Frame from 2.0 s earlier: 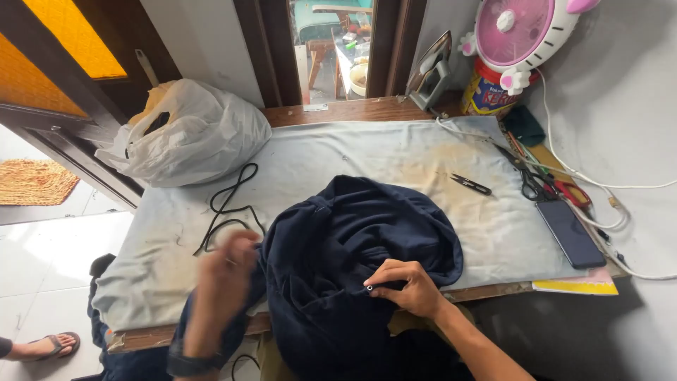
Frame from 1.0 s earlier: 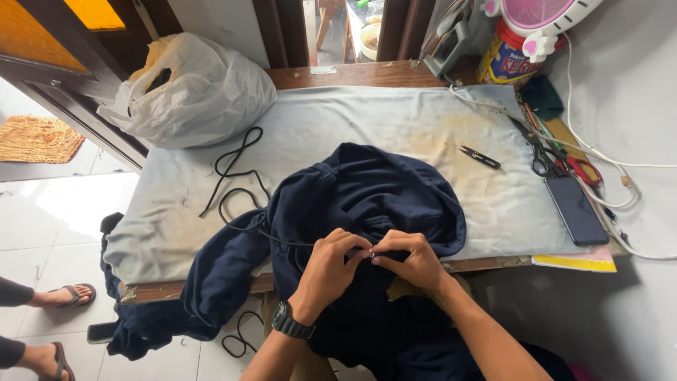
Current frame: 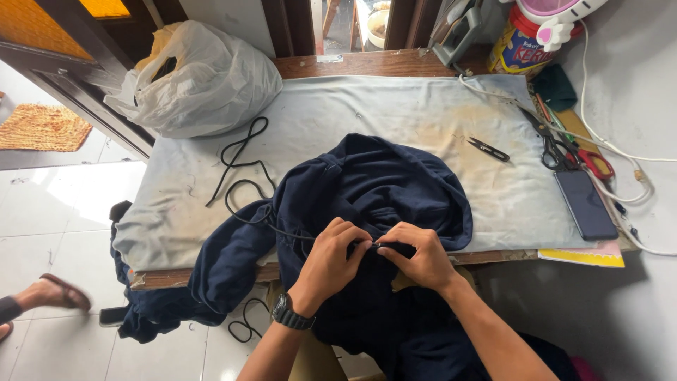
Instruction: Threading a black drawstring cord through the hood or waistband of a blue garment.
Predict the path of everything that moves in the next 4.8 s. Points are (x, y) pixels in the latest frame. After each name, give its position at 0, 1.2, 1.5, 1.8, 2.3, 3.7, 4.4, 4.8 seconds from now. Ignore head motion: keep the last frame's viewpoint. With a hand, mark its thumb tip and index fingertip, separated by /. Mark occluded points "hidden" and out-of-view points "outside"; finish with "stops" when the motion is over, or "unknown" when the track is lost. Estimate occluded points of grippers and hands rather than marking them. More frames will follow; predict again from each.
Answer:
left hand: (368, 244)/(370, 242) (376, 248)/(374, 254) (375, 251)/(374, 252) (372, 248)/(373, 253) (375, 249)/(376, 253) (378, 254)/(379, 250) (372, 253)/(375, 248) (379, 258)/(379, 260)
right hand: (377, 248)/(375, 243) (377, 254)/(378, 247) (376, 254)/(376, 245) (382, 253)/(384, 244) (382, 252)/(380, 248) (389, 254)/(388, 232) (392, 255)/(389, 250) (385, 261)/(384, 255)

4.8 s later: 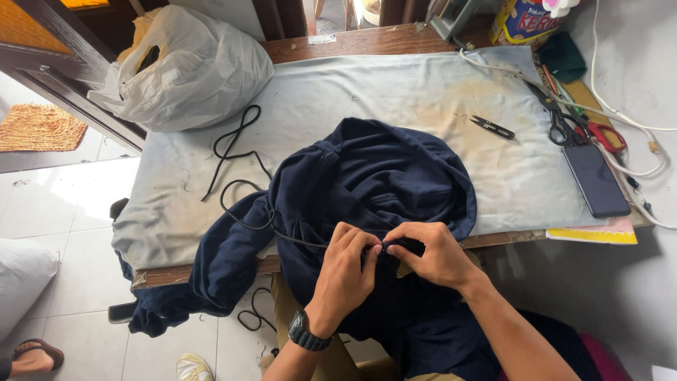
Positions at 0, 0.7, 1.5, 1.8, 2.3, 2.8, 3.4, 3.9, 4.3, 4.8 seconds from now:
black drawstring cord: (238, 181) (240, 183) (222, 190) (225, 194) (230, 191) (233, 190) (234, 191) (240, 187) stops
left hand: (378, 246)/(378, 248) (384, 248)/(385, 252) (376, 243)/(376, 241) (380, 243)/(380, 242) (381, 237)/(382, 238) (384, 242)/(385, 240) (392, 247)/(392, 250) (385, 252)/(384, 251) (394, 254)/(393, 249) (396, 255)/(391, 250)
right hand: (385, 249)/(384, 243) (393, 247)/(388, 244) (398, 232)/(389, 228) (393, 236)/(386, 232) (387, 234)/(382, 231) (397, 239)/(394, 236) (401, 242)/(396, 239) (403, 243)/(400, 244) (403, 253)/(396, 248) (403, 253)/(399, 249)

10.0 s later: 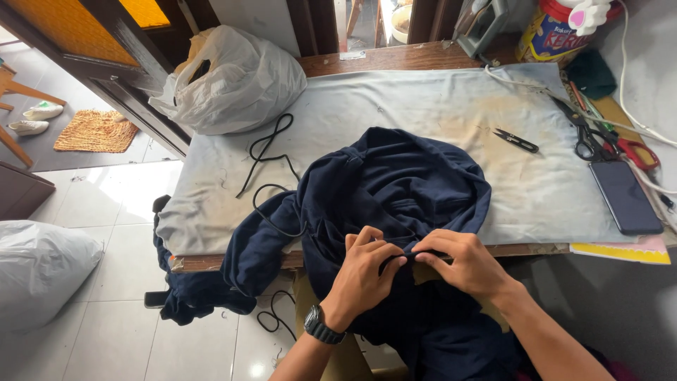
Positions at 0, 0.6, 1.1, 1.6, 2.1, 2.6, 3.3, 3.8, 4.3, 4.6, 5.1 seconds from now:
right hand: (418, 259)/(413, 251) (417, 256)/(415, 251) (410, 253)/(407, 245) (408, 252)/(408, 255) (403, 254)/(395, 235) (399, 257)/(398, 233) (414, 246)/(419, 252) (415, 251)/(421, 258) (414, 250)/(415, 253) (414, 251)/(406, 232) (407, 256)/(398, 223)

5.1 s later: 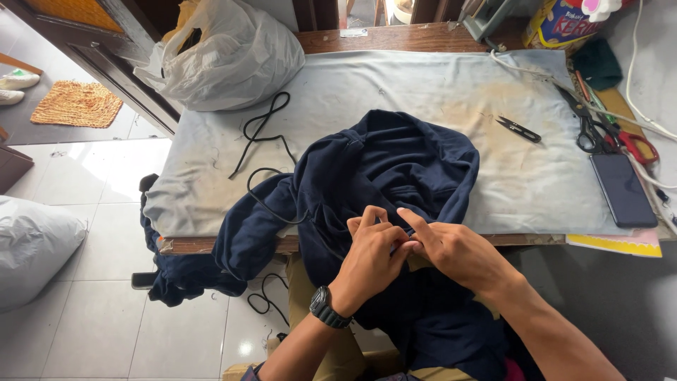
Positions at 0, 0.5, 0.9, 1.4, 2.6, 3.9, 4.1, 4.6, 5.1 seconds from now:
left hand: (414, 247)/(408, 248) (409, 246)/(406, 250) (409, 250)/(403, 250) (413, 251)/(409, 254) (410, 244)/(409, 251) (420, 248)/(412, 248) (406, 262)/(403, 262) (421, 256)/(418, 259) (420, 258)/(419, 264)
right hand: (410, 246)/(402, 212) (418, 248)/(417, 244) (410, 244)/(412, 244) (420, 244)/(421, 250) (416, 244)/(415, 242) (419, 239)/(419, 244) (432, 243)/(433, 250) (435, 249)/(431, 249) (419, 265)/(411, 246)

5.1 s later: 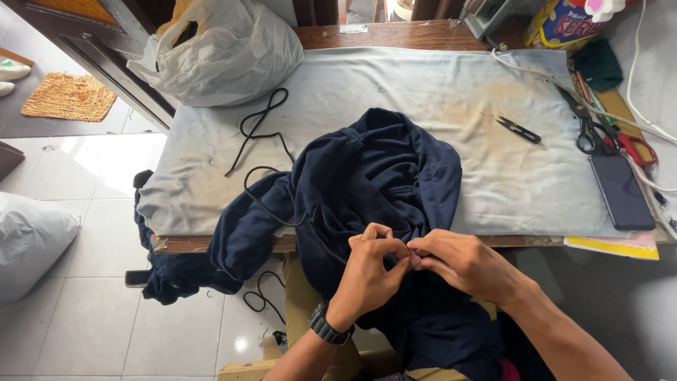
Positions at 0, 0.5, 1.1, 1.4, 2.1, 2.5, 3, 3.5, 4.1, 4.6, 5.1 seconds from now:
left hand: (417, 260)/(416, 266) (422, 256)/(426, 242) (420, 249)/(416, 249) (420, 251)/(422, 253) (424, 264)/(425, 243) (427, 262)/(427, 245) (440, 267)/(436, 236) (418, 254)/(428, 239) (409, 253)/(422, 252) (414, 264)/(424, 263) (427, 271)/(409, 249)
right hand: (416, 267)/(409, 248) (425, 250)/(426, 240) (426, 255)/(424, 235) (421, 258)/(426, 247) (420, 256)/(424, 249) (427, 250)/(431, 236) (433, 250)/(432, 246) (429, 249)/(430, 242) (423, 262)/(419, 251) (434, 252)/(417, 241) (425, 243)/(419, 248)

